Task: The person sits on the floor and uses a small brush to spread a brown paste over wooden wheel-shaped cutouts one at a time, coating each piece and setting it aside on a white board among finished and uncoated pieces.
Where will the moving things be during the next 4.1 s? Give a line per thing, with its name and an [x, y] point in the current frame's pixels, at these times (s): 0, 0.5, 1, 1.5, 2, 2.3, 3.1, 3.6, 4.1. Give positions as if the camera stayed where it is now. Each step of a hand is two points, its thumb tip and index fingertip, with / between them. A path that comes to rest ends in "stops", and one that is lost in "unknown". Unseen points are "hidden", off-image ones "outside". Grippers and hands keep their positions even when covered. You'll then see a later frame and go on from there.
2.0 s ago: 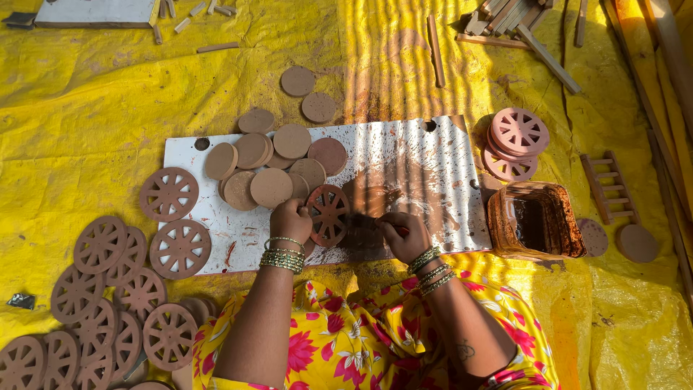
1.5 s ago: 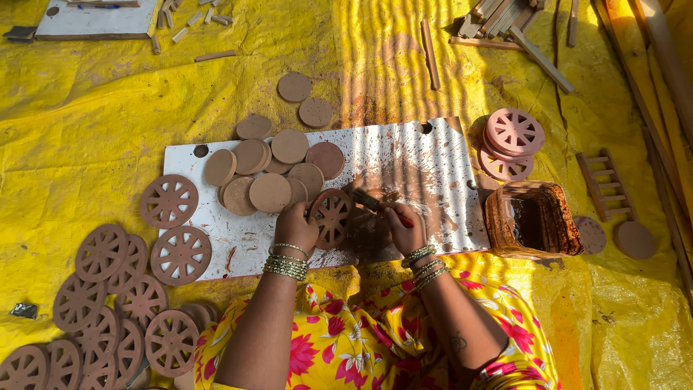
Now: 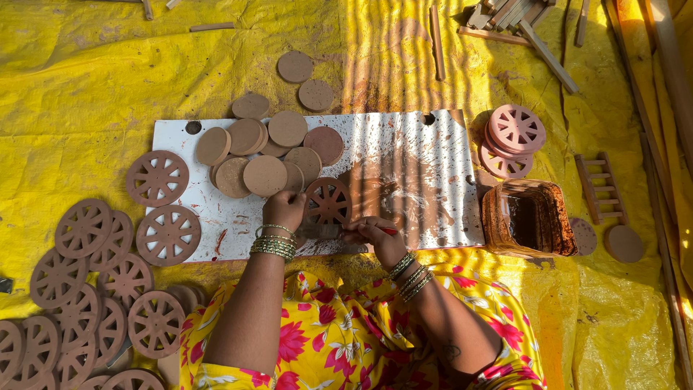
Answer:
red-handled paintbrush: [352, 230] [354, 229] [353, 231] [355, 214] [348, 231] [384, 212] [385, 202] [392, 212] [388, 220]
dark brown spoked wheel: [326, 206] [324, 205] [320, 202] [318, 202] [318, 203] [321, 200] [347, 225] stops
left hand: [304, 194]/[299, 199] [301, 196]/[297, 196] [295, 194]/[291, 195] [299, 196]/[296, 196] [295, 198]/[291, 194] [300, 193]/[298, 188] [314, 217]/[302, 208] [328, 226]/[314, 212] [326, 218]/[319, 213]
right hand: [363, 226]/[350, 227] [364, 226]/[353, 226] [360, 231]/[352, 228] [356, 231]/[354, 220] [356, 236]/[351, 231] [390, 210]/[387, 205] [386, 206]/[386, 200] [396, 208]/[396, 207] [396, 211]/[395, 211]

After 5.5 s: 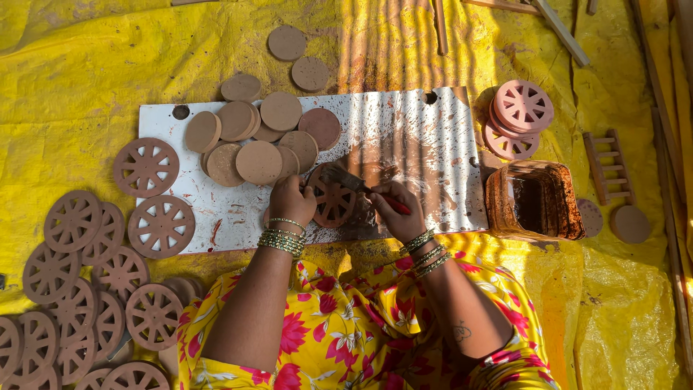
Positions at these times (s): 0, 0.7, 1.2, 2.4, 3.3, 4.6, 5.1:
red-handled paintbrush: [368, 191] [362, 205] [393, 182] [445, 177] [455, 159] [487, 219] [485, 224]
dark brown spoked wheel: [330, 195] [322, 188] [269, 162] [31, 267] outside stops
left hand: [308, 188]/[302, 186] [298, 178]/[293, 175] [260, 150]/[253, 151] [64, 263]/[77, 263] [188, 278]/[182, 271] [422, 152]/[421, 150] [458, 146]/[479, 122]
right hand: [376, 196]/[376, 193] [365, 200]/[365, 199] [398, 174]/[397, 174] [459, 165]/[452, 166] [480, 161]/[471, 159] [481, 222]/[485, 214] [481, 232]/[487, 223]

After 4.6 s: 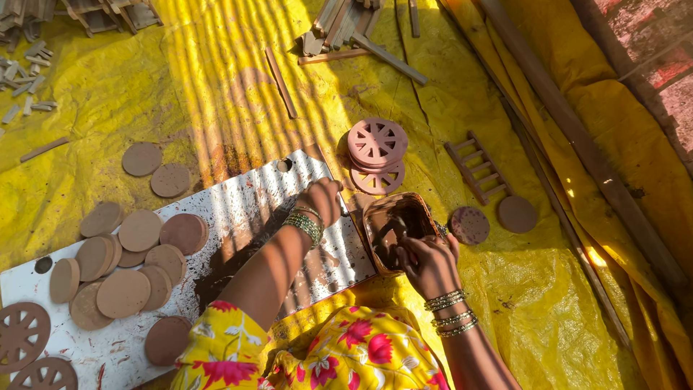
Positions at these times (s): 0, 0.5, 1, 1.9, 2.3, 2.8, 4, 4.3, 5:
red-handled paintbrush: [405, 245] [401, 253] [399, 248] [426, 198] [450, 209] [445, 208] [441, 223] stops
pink spoked wheel: [378, 141] [377, 140] [369, 148] [188, 326] [212, 309] [223, 290] [238, 289] [242, 288] [243, 293]
left hand: [334, 197]/[335, 194] [367, 178]/[377, 150] [356, 174]/[358, 165] [232, 274]/[233, 267] [278, 254]/[271, 256] [289, 245]/[283, 247] [294, 258]/[284, 259] [294, 259]/[286, 258] [287, 261]/[271, 247]
right hand: [400, 250]/[402, 241] [400, 262]/[403, 251] [402, 253]/[402, 247] [418, 200]/[421, 197] [444, 208]/[451, 204] [433, 200]/[448, 199] [450, 211]/[446, 217] [453, 209]/[448, 214] [458, 212]/[453, 218]

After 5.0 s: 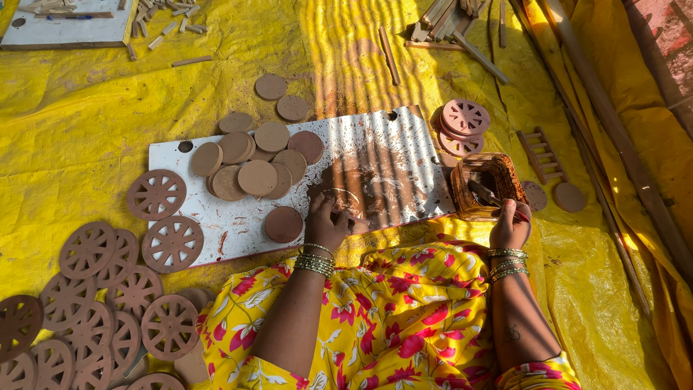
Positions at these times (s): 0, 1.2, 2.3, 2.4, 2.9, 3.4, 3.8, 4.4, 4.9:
red-handled paintbrush: [497, 203] [503, 203] [407, 181] [402, 185] [375, 214] [376, 212] [383, 205] [391, 196] [381, 209]
left hand: [346, 212]/[332, 197] [327, 213]/[314, 186] [341, 212]/[334, 207] [340, 212]/[334, 206] [334, 216]/[332, 209] [335, 216]/[332, 208] [332, 216]/[331, 204] [332, 217]/[329, 207] [330, 224]/[331, 206]
right hand: [511, 194]/[502, 200] [513, 201]/[505, 201] [427, 176]/[419, 179] [420, 181]/[409, 181] [383, 217]/[378, 211] [384, 216]/[378, 209] [386, 211]/[381, 204] [395, 197]/[389, 194] [389, 209]/[382, 206]

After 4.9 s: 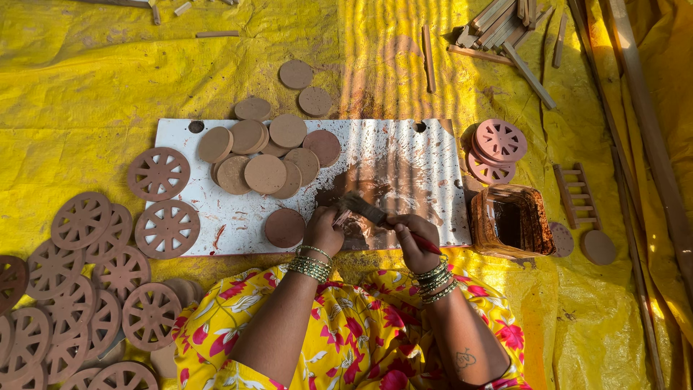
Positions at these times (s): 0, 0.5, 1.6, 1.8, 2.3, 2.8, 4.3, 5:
red-handled paintbrush: [391, 223] [396, 216] [402, 212] [390, 225] [398, 216] [397, 216] [393, 219] [381, 227]
pink spoked wheel: [344, 213] [346, 214] [348, 211] [341, 214] [343, 212] [345, 211] [336, 212] [329, 212]
left hand: [335, 225]/[340, 207] [333, 227]/[338, 208] [341, 215]/[339, 209] [343, 216]/[338, 209] [339, 213]/[334, 211] [342, 214]/[336, 210] [337, 214]/[331, 208] [335, 211]/[327, 211]
right hand: [399, 224]/[392, 220] [404, 218]/[397, 214] [407, 211]/[400, 208] [402, 221]/[395, 218] [404, 215]/[398, 212] [404, 216]/[398, 213] [401, 218]/[393, 214] [389, 222]/[382, 219]

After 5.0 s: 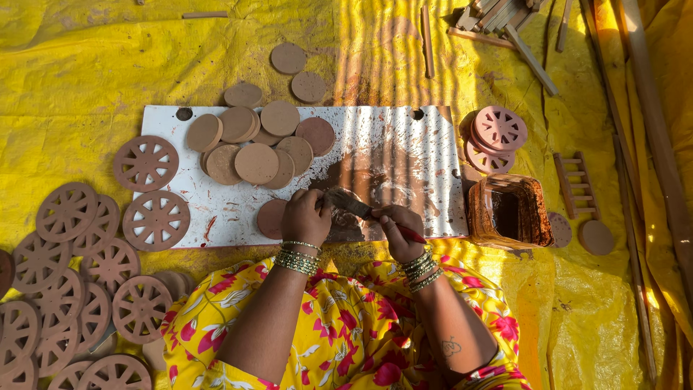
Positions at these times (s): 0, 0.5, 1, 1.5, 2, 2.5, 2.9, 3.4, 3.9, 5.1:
red-handled paintbrush: [377, 217] [393, 204] [378, 221] [391, 205] [381, 213] [393, 204] [392, 204] [392, 207] [382, 211] [393, 206]
right hand: [385, 212]/[379, 209] [397, 205]/[390, 201] [388, 220]/[383, 216] [395, 208]/[389, 205] stops

